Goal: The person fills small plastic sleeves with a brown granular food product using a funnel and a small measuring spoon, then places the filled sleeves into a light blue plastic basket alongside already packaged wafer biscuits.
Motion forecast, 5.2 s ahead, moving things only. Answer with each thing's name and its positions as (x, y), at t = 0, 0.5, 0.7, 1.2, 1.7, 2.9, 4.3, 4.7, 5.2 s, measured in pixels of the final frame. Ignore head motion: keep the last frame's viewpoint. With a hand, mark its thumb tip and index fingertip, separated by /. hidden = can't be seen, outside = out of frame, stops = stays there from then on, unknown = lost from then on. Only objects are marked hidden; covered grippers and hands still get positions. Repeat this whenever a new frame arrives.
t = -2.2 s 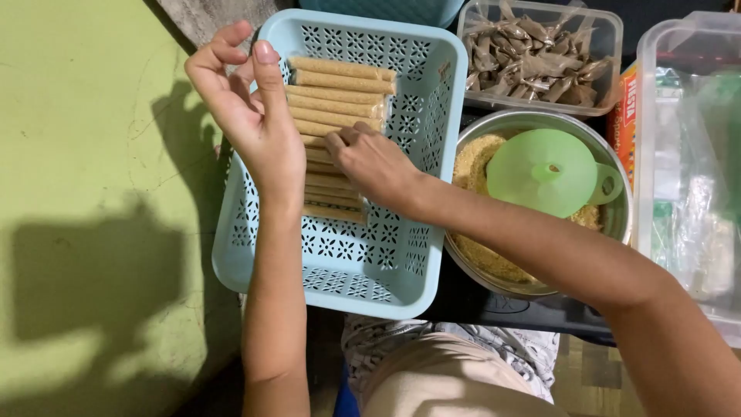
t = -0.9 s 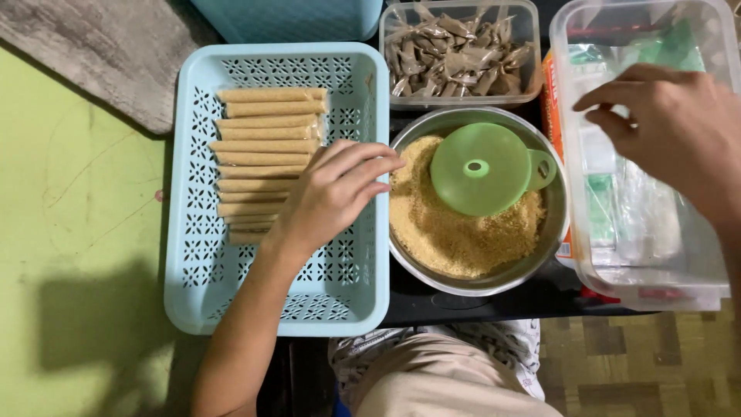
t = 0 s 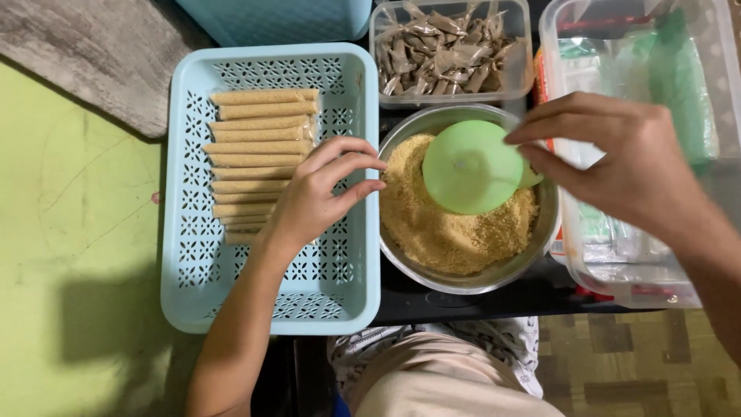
green plastic funnel: (472, 167) (472, 167) (472, 167) (472, 167) (472, 167) (472, 167) (464, 161) (453, 165) (472, 139)
narrow clear plastic sleeve: (527, 141) (365, 165) (296, 126) (465, 106) (378, 149) (376, 169) stops
left hand: (382, 186)/(384, 167) (343, 160)/(347, 157) (290, 125)/(291, 116) (281, 126)/(236, 91) (371, 180)/(365, 140) (372, 184)/(372, 162) (378, 173)/(380, 163) (379, 176)/(373, 163) (377, 180)/(377, 159)
right hand: (525, 146)/(516, 139) (399, 192)/(379, 188) (413, 176)/(392, 175) (459, 117)/(453, 86) (393, 167)/(380, 153) (398, 165)/(387, 146) (514, 136)/(523, 129) (483, 150)/(479, 149) (521, 93)/(507, 107)

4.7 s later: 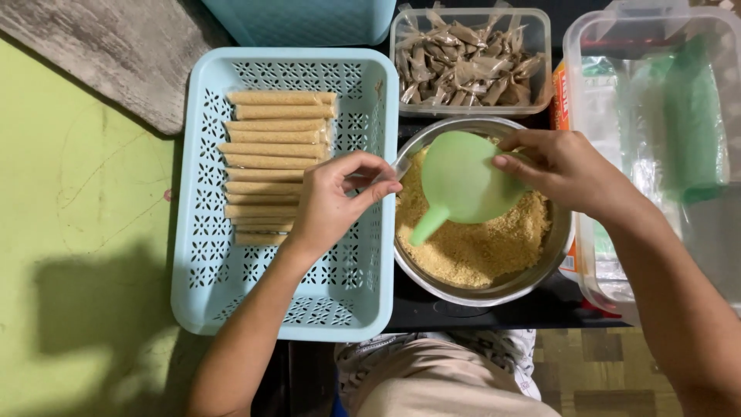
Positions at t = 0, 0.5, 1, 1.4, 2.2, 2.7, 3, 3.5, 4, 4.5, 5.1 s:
green plastic funnel: (469, 178) (487, 153) (503, 116) (506, 107) (506, 95) (502, 95) (496, 103) (483, 112) (441, 122) (399, 162) (398, 170)
narrow clear plastic sleeve: (391, 174) (394, 177) (392, 181) (390, 182) (387, 181) (388, 181) (383, 183) (375, 188) (348, 196) (338, 218) (334, 224)
left hand: (399, 189)/(394, 175) (397, 192)/(398, 172) (397, 195)/(399, 172) (402, 201)/(400, 173) (397, 198)/(399, 171) (398, 195)/(401, 173) (399, 190)/(403, 175) (398, 193)/(400, 180) (379, 187)/(378, 163) (361, 213)/(355, 196) (352, 208)/(351, 194)
right hand: (500, 166)/(495, 163) (540, 111)/(524, 123) (544, 120)/(564, 110) (541, 122)/(568, 109) (542, 139)/(574, 115) (542, 150)/(575, 123) (531, 164)/(569, 136) (519, 183)/(559, 152) (489, 175)/(497, 167) (436, 215)/(412, 205) (441, 217)/(408, 210)

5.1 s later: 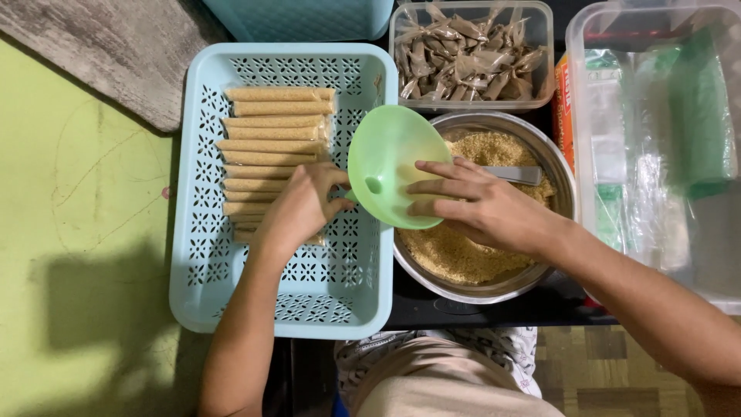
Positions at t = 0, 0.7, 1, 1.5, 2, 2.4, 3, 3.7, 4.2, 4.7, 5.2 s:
green plastic funnel: (398, 167) (393, 186) (392, 187) (393, 188) stops
small gray measuring spoon: (500, 174) (470, 172) (467, 166) (469, 188) (498, 156) (501, 150) (420, 161) (486, 158) (478, 191) (517, 166) (432, 164)
narrow clear plastic sleeve: (335, 222) (332, 231) (330, 234) (328, 240) (329, 239) (329, 239) (329, 241) (329, 243) (328, 242) (329, 241) hidden
left hand: (353, 206)/(352, 192) (351, 193)/(353, 199) (348, 187)/(350, 203) (342, 192)/(348, 205) (345, 194)/(348, 207) (346, 194)/(351, 204) (342, 201)/(351, 205) stops
right hand: (443, 216)/(409, 208) (487, 171)/(490, 167) (482, 157)/(473, 152) (470, 202)/(463, 199) (514, 166)/(501, 157) (525, 158)/(506, 150) (467, 169)/(442, 167) (549, 164)/(489, 155) (484, 200)/(473, 186) (541, 145)/(520, 161) (472, 175)/(448, 155)

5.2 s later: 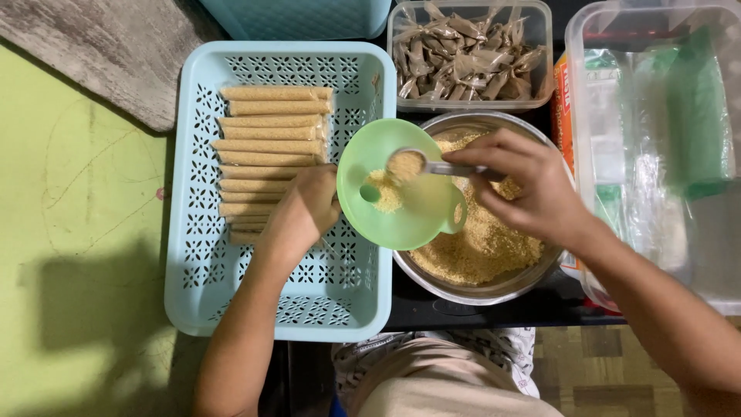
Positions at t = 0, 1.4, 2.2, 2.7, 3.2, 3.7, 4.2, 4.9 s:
green plastic funnel: (395, 184) (395, 184) (395, 184) (394, 184) (398, 185) (371, 115) (320, 82) (346, 113)
small gray measuring spoon: (433, 167) (484, 181) (467, 156) (482, 126) (477, 188) stops
left hand: (335, 200)/(347, 208) (333, 202)/(350, 205) (331, 204)/(349, 207) (329, 206)/(347, 206) (337, 203)/(353, 203) (371, 185)/(378, 170) (353, 164)/(342, 124) (356, 177)/(354, 155)
right hand: (472, 177)/(448, 157) (502, 175)/(479, 178) (500, 165)/(469, 149) (516, 139)/(500, 111) (454, 184)/(454, 207) (514, 92)/(459, 131) (386, 206)/(361, 191) (405, 197)/(386, 175)

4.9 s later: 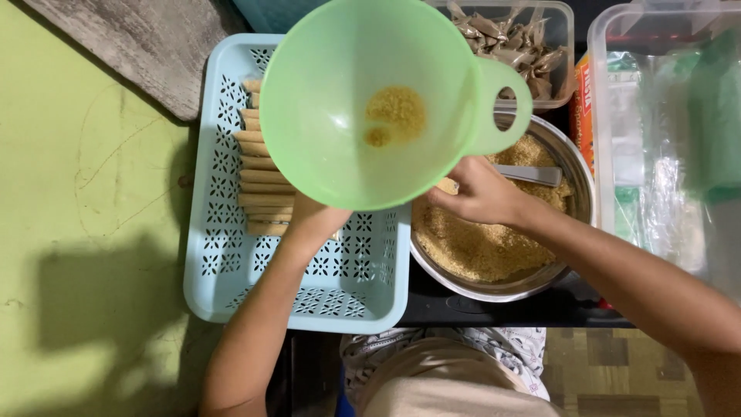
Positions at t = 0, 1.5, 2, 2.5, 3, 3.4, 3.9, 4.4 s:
green plastic funnel: (373, 102) (466, 100) (409, 51) (349, 57) (198, 54) (232, 55) (282, 46) (330, 44)
narrow clear plastic sleeve: hidden hidden (387, 171) (380, 169) (343, 152) (342, 146) (360, 158) (368, 176)
left hand: (379, 166)/(379, 144) (424, 184)/(405, 125) (394, 151)/(393, 119) (387, 150)/(377, 117) (317, 123)/(316, 99) (332, 129)/(332, 106) (353, 137)/(352, 106) (367, 156)/(371, 126)
right hand: (425, 189)/(406, 167) (428, 172)/(421, 156) (430, 175)/(407, 162) (418, 186)/(391, 173) (393, 212)/(373, 194) (388, 234)/(359, 201) (385, 237)/(367, 215) (394, 216)/(368, 188)

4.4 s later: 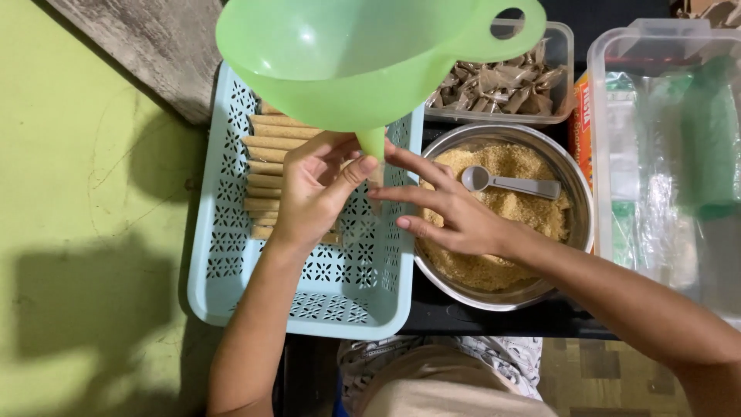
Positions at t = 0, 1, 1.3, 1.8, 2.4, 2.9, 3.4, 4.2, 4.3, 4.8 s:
green plastic funnel: (345, 56) (372, 117) (457, 205) (401, 56) (402, 54) (499, 92) (499, 206) (485, 211) stops
narrow clear plastic sleeve: (376, 183) hidden hidden (370, 186) (371, 190) (413, 202) (384, 190) (384, 142) (385, 131) (390, 152)
left hand: (377, 163)/(381, 134) (387, 161)/(384, 133) (392, 175)/(403, 139) (376, 148)/(376, 117) (379, 151)/(381, 122) (433, 206)/(436, 171) (394, 168)/(392, 149) (395, 181)/(375, 109) (385, 187)/(380, 134) (377, 193)/(386, 163)
right hand: (399, 222)/(373, 194) (425, 226)/(410, 223) (445, 235)/(426, 223) (400, 218)/(379, 185) (459, 157)/(542, 67) (601, 104)/(639, 106) (555, 167)/(543, 147) (412, 135)/(386, 128) (420, 114)/(391, 108) (429, 120)/(398, 120)

